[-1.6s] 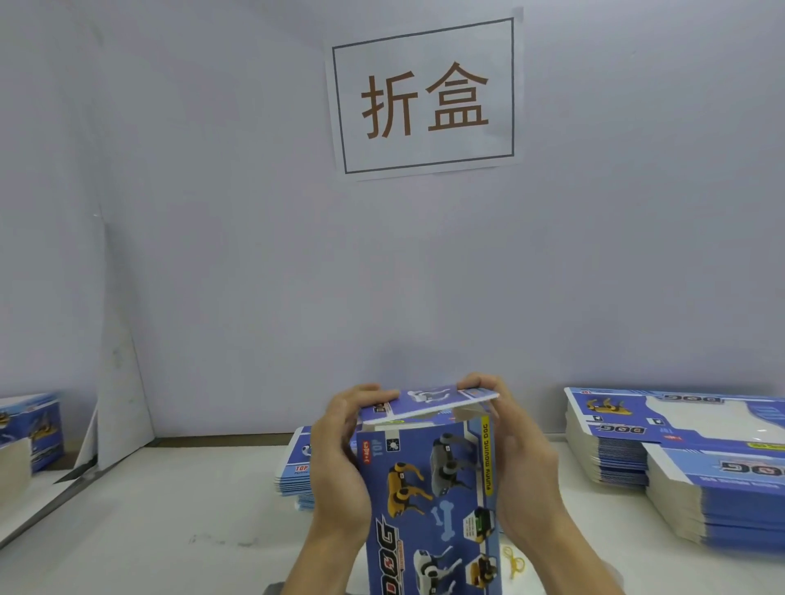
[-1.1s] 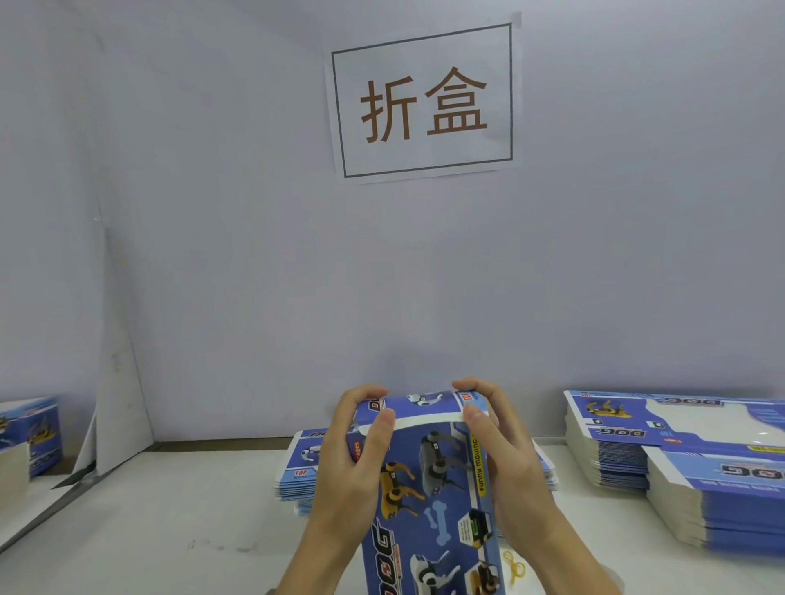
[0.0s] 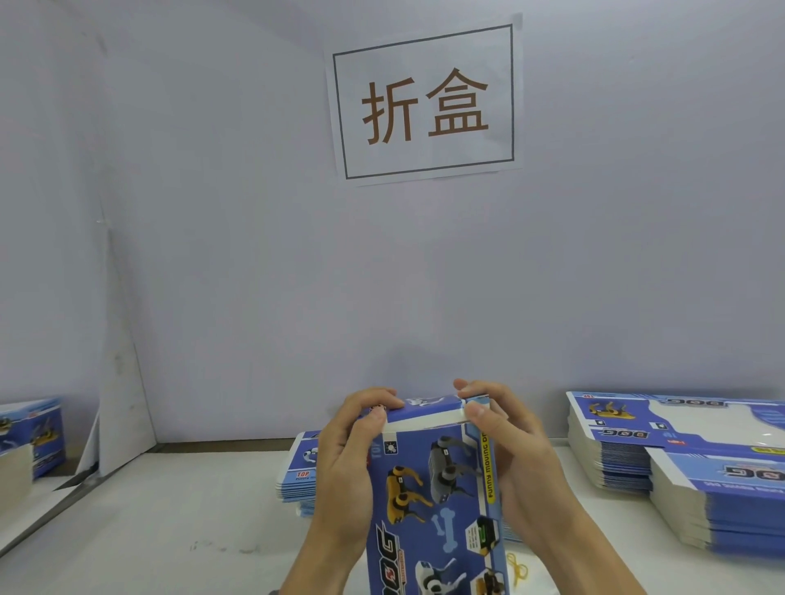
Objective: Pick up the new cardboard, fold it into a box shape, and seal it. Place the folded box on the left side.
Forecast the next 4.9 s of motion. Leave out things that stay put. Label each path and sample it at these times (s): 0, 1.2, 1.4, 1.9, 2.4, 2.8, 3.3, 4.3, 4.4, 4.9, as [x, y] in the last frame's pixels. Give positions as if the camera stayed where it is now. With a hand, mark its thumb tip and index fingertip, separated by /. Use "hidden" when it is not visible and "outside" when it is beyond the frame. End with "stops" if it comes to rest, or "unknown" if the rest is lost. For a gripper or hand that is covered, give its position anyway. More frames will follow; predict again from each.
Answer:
blue robot dog cardboard box: [435, 503] [481, 472] [341, 351] hidden hidden hidden hidden hidden hidden hidden
blue robot dog cardboard box: [303, 459] [303, 459] [303, 459] [409, 449] [422, 390] [485, 379] [440, 404] [410, 382] [445, 383] [454, 439]
left hand: [377, 411]/[392, 408] [401, 487]/[416, 472] [282, 379]/[315, 376] [375, 470]/[371, 436] [402, 434]/[400, 436] [437, 411]/[407, 364] [406, 407]/[367, 372] [465, 403]/[399, 360] [492, 441]/[440, 340] [439, 448]/[444, 396]
right hand: [457, 406]/[461, 402] [625, 420]/[591, 391] [617, 436]/[578, 414] [534, 436]/[517, 425] [482, 405]/[460, 426] [523, 398]/[510, 381] [475, 400]/[488, 357] [379, 416]/[446, 303] [413, 381]/[477, 293] [527, 382]/[445, 382]

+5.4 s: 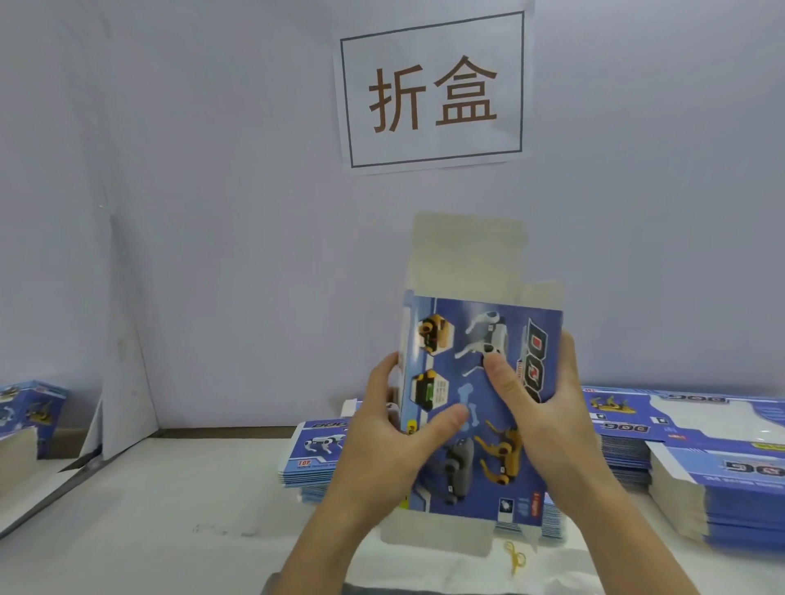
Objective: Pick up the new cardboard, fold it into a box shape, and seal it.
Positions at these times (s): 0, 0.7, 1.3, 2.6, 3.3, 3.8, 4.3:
blue robot dog cardboard box: [476, 405] [442, 435] [459, 457] [465, 451] [460, 450] [469, 456] [463, 453]
left hand: [463, 412]/[419, 349] [416, 372]/[397, 326] [376, 368]/[393, 344] [410, 380]/[409, 347] [406, 348]/[401, 341] [431, 410]/[422, 371] [429, 364]/[423, 354]
right hand: [489, 367]/[514, 311] [435, 401]/[467, 324] [491, 357]/[476, 324] [496, 346]/[478, 347] [471, 333]/[472, 335] [481, 380]/[485, 364] [482, 374]/[477, 358]

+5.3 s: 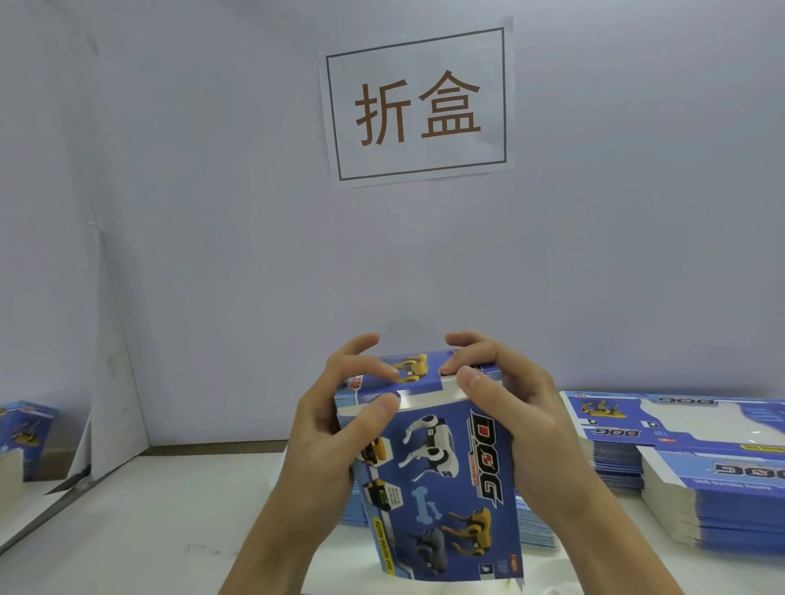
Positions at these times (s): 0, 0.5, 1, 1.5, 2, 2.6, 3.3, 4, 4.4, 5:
blue robot dog cardboard box: [435, 469] [437, 469] [434, 469] [320, 368] [456, 352] [430, 485] [417, 500] [407, 502] [405, 499] [425, 485]
left hand: [399, 397]/[391, 375] [402, 399]/[410, 378] [420, 396]/[412, 374] [241, 353]/[214, 360] [445, 414]/[413, 397] [405, 401]/[391, 354] [366, 396]/[372, 374] [376, 421]/[374, 400] [372, 402]/[378, 395] [405, 535]/[395, 436]
right hand: [465, 374]/[449, 374] [467, 380]/[461, 378] [473, 385]/[466, 381] [442, 380]/[426, 399] [485, 366]/[525, 341] [453, 399]/[470, 350] [454, 409]/[456, 374] [442, 421]/[433, 408] [448, 394]/[439, 397] [476, 393]/[493, 353]

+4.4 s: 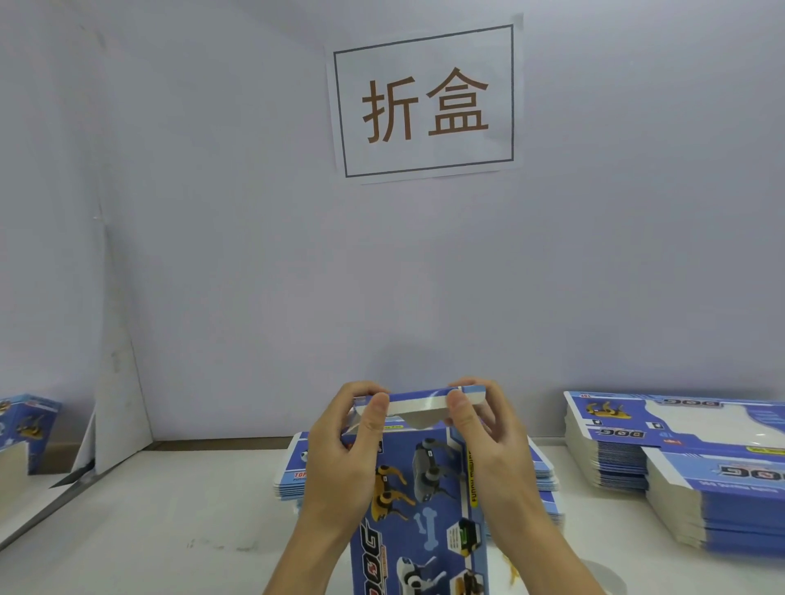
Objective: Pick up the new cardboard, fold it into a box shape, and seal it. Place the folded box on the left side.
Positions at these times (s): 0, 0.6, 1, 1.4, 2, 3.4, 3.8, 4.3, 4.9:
blue robot dog cardboard box: [417, 497] [435, 483] [393, 395] [30, 433] stops
blue robot dog cardboard box: [296, 458] [296, 458] [296, 458] [296, 458] [411, 392] [395, 358] [517, 351] [443, 432] [457, 474]
left hand: [379, 399]/[385, 393] [411, 533]/[401, 434] [334, 388]/[339, 355] [393, 458]/[370, 416] [417, 433]/[418, 440] [418, 373]/[341, 349] [515, 454]/[467, 345] [422, 395]/[382, 322] [442, 377]/[358, 316]
right hand: [455, 393]/[446, 395] [483, 391]/[500, 352] [573, 412]/[555, 396] [543, 426]/[531, 413] [473, 412]/[459, 423] [405, 374]/[423, 320] [438, 368]/[508, 319] [476, 441]/[466, 351] [466, 379]/[496, 312]

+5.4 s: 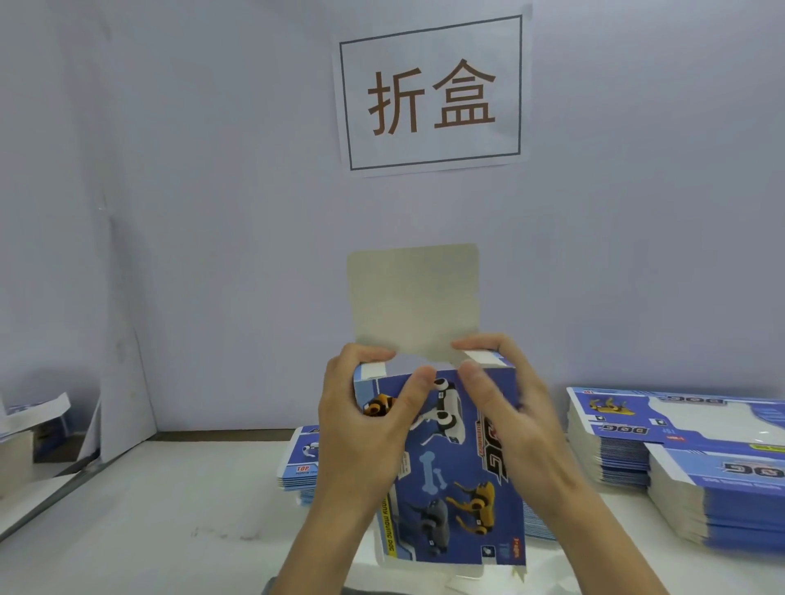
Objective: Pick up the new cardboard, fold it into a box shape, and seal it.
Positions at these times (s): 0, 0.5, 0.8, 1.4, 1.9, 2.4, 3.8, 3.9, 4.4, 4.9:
blue robot dog cardboard box: [444, 454] [444, 454] [440, 455] [442, 448] [439, 454] [436, 453] [422, 455] [419, 455] [426, 456] [430, 456]
left hand: [425, 360]/[399, 360] [375, 361]/[358, 305] [353, 344]/[379, 350] [414, 389]/[412, 361] [415, 380]/[394, 340] [410, 374]/[403, 352] [388, 370]/[373, 375] [382, 367]/[373, 371] [385, 369]/[377, 370] [374, 378]/[382, 378]
right hand: [466, 349]/[453, 349] [467, 352]/[474, 300] [531, 340]/[471, 348] [482, 389]/[466, 357] [470, 372]/[470, 344] [467, 364]/[468, 351] [443, 363]/[445, 368] [438, 360]/[440, 364] [450, 361]/[449, 361] [455, 373]/[462, 369]

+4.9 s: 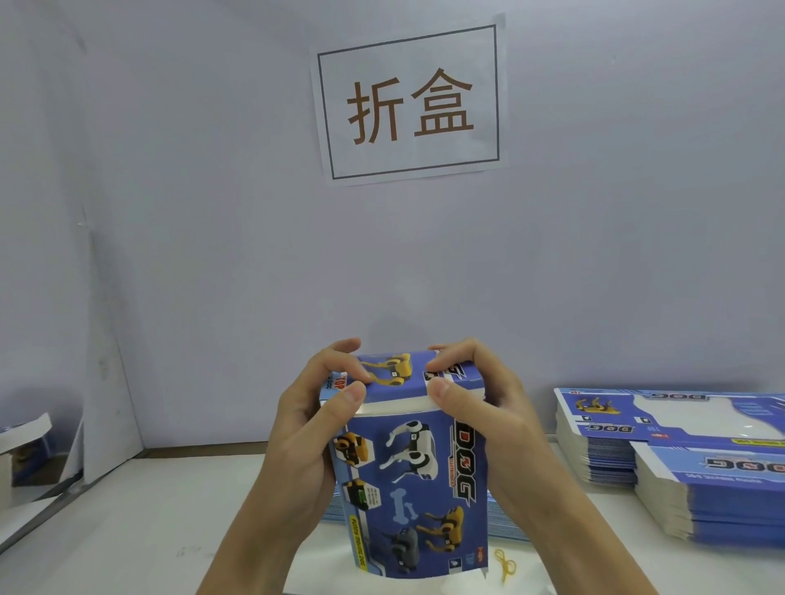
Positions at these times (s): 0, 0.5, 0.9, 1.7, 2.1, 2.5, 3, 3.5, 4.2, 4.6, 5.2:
blue robot dog cardboard box: [408, 466] [408, 467] [408, 468] [414, 468] [421, 468] [426, 465] [422, 457] [424, 457] [420, 458] stops
left hand: [353, 389]/[361, 389] [382, 394]/[364, 366] [378, 403]/[360, 358] [384, 401]/[374, 366] [385, 375]/[385, 374] [415, 424]/[409, 383] [390, 380]/[394, 362] [392, 386]/[402, 367] [361, 358]/[399, 366] [403, 388]/[399, 372] [395, 388]/[388, 339]
right hand: [433, 381]/[440, 377] [434, 371]/[438, 370] [430, 371]/[435, 371] [435, 404]/[449, 397] [444, 378]/[454, 378] [457, 373]/[461, 371] [448, 379]/[446, 363] [449, 389]/[450, 346] [427, 380]/[450, 332] [440, 386]/[440, 364] [443, 388]/[432, 377]

